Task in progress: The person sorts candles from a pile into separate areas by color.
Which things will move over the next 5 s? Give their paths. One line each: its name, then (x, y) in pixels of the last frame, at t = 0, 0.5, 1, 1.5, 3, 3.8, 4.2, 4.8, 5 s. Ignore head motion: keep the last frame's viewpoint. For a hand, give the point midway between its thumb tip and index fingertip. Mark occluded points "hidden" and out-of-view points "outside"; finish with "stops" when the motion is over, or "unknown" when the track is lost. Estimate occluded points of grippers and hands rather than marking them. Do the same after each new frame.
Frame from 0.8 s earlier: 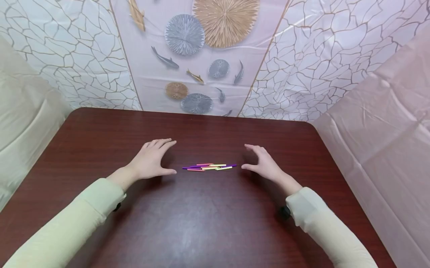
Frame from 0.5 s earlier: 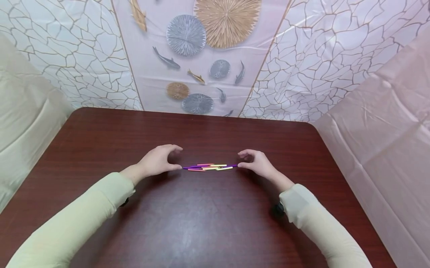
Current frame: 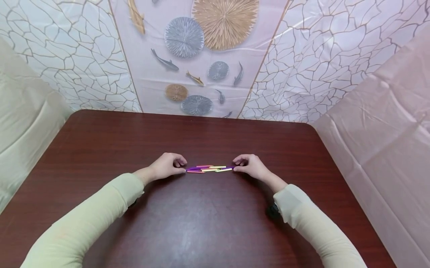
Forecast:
purple candle: (227, 168) (227, 168) (227, 168) (227, 168) (213, 145) stops
right hand: (237, 165) (237, 165) (237, 167) (237, 167) (225, 144) (223, 144) (226, 142) (231, 161) (232, 167)

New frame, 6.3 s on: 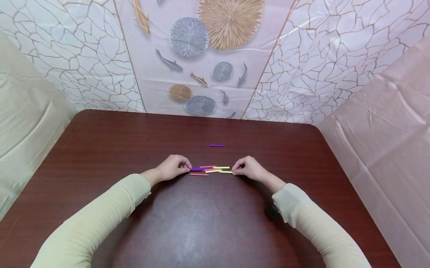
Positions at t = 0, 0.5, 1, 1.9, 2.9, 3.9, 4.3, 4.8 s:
purple candle: (196, 169) (193, 158) (192, 151) (201, 145) (216, 147) stops
left hand: (194, 169) (191, 158) (190, 150) (199, 144) (214, 147) (204, 146) (199, 165) (199, 174)

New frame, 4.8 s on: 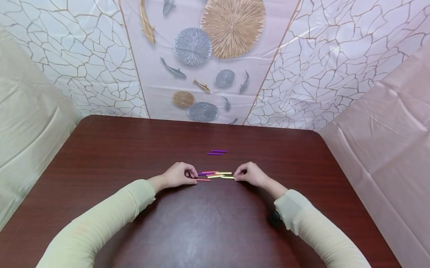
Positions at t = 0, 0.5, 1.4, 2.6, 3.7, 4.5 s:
yellow candle: (228, 177) (228, 178) (235, 165) (246, 153) stops
right hand: (238, 178) (239, 178) (245, 166) (256, 154) (235, 166) (234, 173)

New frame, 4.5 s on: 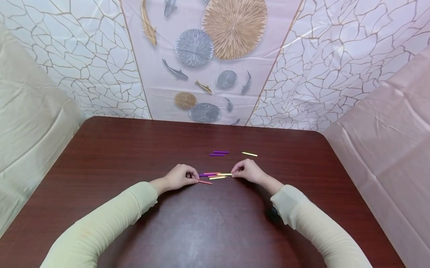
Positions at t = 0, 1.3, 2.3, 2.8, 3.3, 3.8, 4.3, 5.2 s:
yellow candle: (225, 174) (225, 174) (225, 174) (225, 174) (225, 174) (225, 174) (226, 174) (249, 157)
pink candle: (205, 182) (194, 152) stops
left hand: (203, 181) (191, 152) (190, 153) (197, 154) (205, 173) stops
right hand: (236, 174) (236, 174) (236, 175) (236, 174) (236, 174) (236, 174) (237, 173) (260, 158)

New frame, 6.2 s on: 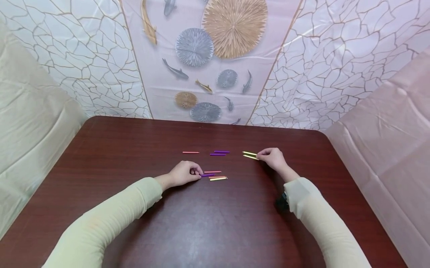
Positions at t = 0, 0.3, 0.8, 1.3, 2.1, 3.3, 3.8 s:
purple candle: (208, 175) (208, 175) (208, 176) (208, 176) (208, 176) (217, 159) (219, 157)
left hand: (206, 175) (206, 176) (206, 176) (206, 175) (206, 175) (214, 158) (217, 156)
right hand: (261, 156) (255, 155) (230, 177) stops

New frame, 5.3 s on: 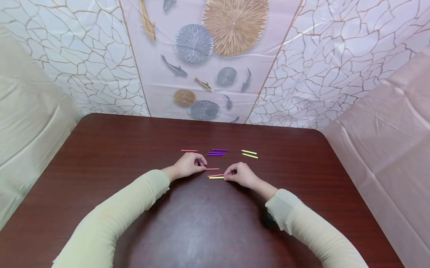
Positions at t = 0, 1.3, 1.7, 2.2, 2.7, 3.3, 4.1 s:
yellow candle: (216, 178) (224, 170) (240, 157) (250, 156) stops
right hand: (228, 177) (235, 170) (251, 159) (261, 158) (262, 158) (244, 159) (226, 175)

